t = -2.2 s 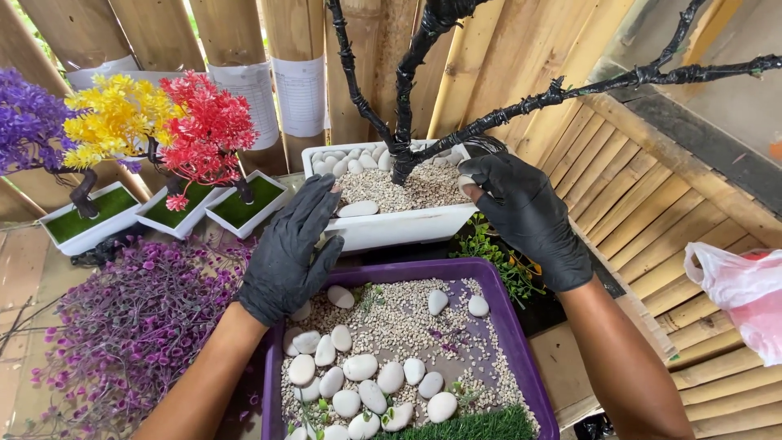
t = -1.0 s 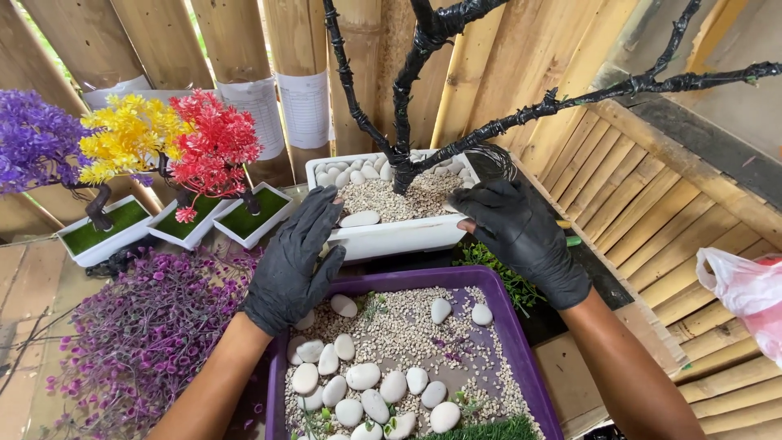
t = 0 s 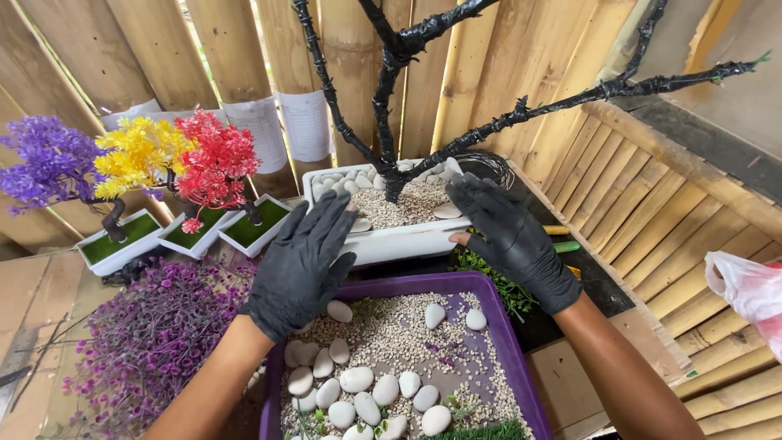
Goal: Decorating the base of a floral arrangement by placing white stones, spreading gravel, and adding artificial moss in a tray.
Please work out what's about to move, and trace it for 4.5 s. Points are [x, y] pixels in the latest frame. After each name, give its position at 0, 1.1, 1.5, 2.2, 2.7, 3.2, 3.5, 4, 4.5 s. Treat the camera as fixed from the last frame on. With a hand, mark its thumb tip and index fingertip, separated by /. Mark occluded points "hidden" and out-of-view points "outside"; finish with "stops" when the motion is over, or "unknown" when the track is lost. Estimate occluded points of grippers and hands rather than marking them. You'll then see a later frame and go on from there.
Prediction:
pale gray teardrop stone: [434, 315] [433, 320] [423, 310] [381, 226] [377, 224] [376, 223] [378, 222] [381, 221] [384, 220]
left hand: [356, 255]/[360, 204] [334, 283]/[333, 230] [352, 254]/[355, 207] [365, 274]/[367, 218] [362, 291]/[364, 220] [362, 299]/[360, 217] [370, 258]/[360, 205] [368, 302]/[368, 218] [334, 386]/[324, 370]
right hand: [443, 234]/[446, 191] [429, 323]/[431, 305] [427, 311]/[427, 302] [386, 225]/[386, 219] [384, 226]/[385, 221] [385, 236]/[389, 230] [373, 243]/[371, 216] [386, 244]/[372, 221] [400, 396]/[374, 385]

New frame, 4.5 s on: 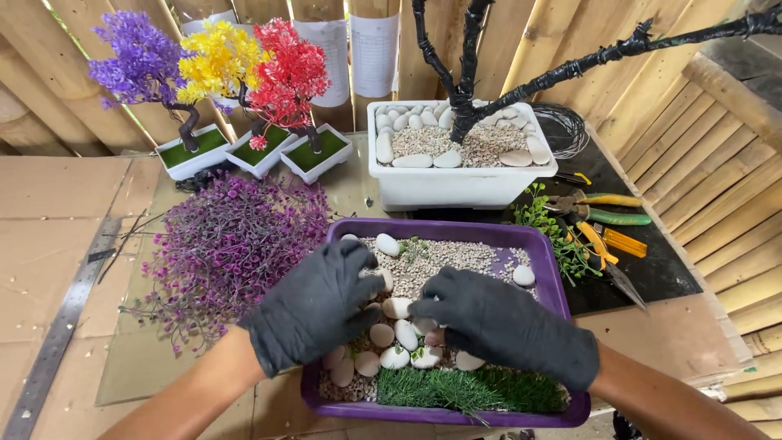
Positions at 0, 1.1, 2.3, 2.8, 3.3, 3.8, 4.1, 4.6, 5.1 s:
cream oval stone: hidden hidden hidden hidden [317, 318] [304, 290] hidden hidden hidden
smooth white stone: hidden hidden hidden hidden hidden [357, 367] [358, 370] [398, 337] hidden
left hand: [378, 312]/[371, 296] [415, 319]/[407, 300] [327, 343]/[339, 321] [320, 331]/[323, 319] [299, 336]/[305, 304] [297, 290]/[313, 292] [328, 297]/[331, 309] [339, 298]/[345, 297] [346, 299]/[350, 270]
right hand: [439, 334]/[416, 319] [464, 298]/[471, 278] [457, 333]/[444, 342] [347, 359]/[339, 364] [353, 370]/[345, 367] [369, 377]/[360, 362] [371, 356]/[365, 364] [403, 334]/[398, 316] [378, 298]/[366, 277]

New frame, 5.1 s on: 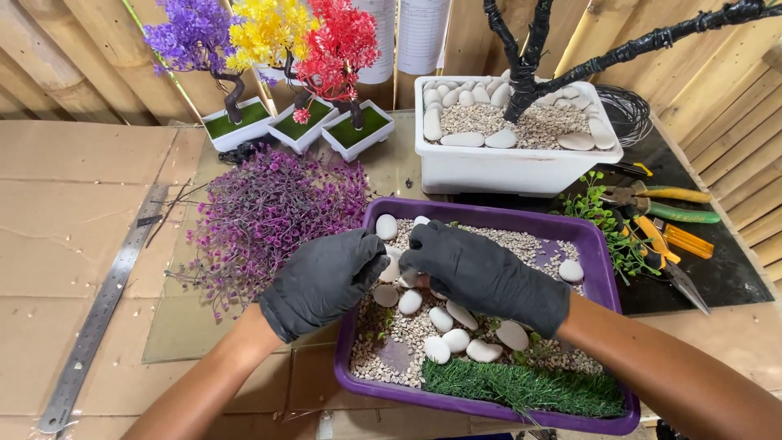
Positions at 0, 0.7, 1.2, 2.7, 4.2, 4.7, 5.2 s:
cream oval stone: hidden hidden hidden hidden hidden [491, 202] [508, 204]
white egg-shaped stone: [422, 222] [422, 222] [424, 229] [441, 240] hidden hidden hidden
small white stone: hidden hidden hidden hidden [498, 235] [534, 216] [550, 210]
left hand: [383, 278]/[387, 248] [393, 267]/[386, 240] [394, 278]/[393, 253] [390, 303]/[378, 300] [443, 232]/[448, 185] [510, 214]/[523, 191] [516, 216]/[524, 179]
right hand: [416, 278]/[404, 257] [439, 262]/[433, 247] [432, 244]/[427, 226] [477, 237]/[484, 242] [492, 234]/[486, 230] [511, 206]/[506, 210] [514, 196]/[511, 198]

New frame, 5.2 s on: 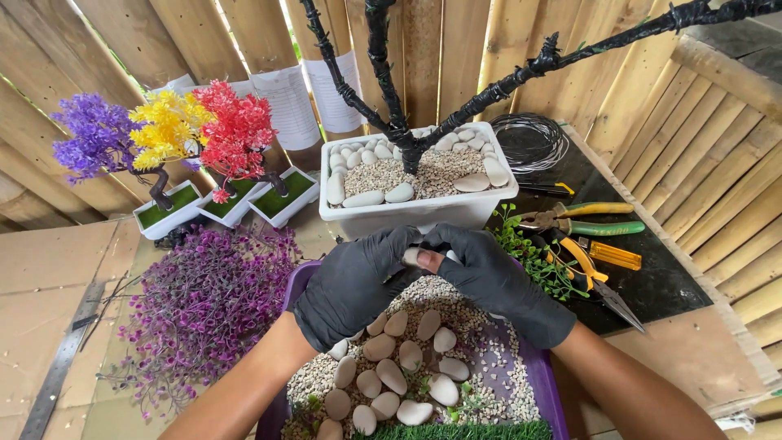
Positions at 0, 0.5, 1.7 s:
cream oval stone: [412, 257] [434, 209] [446, 186]
left hand: [422, 267]/[421, 231] [442, 219]/[430, 194] [426, 213]/[448, 186]
right hand: [414, 250]/[416, 250] [422, 283]/[423, 268] [414, 301]/[401, 263]

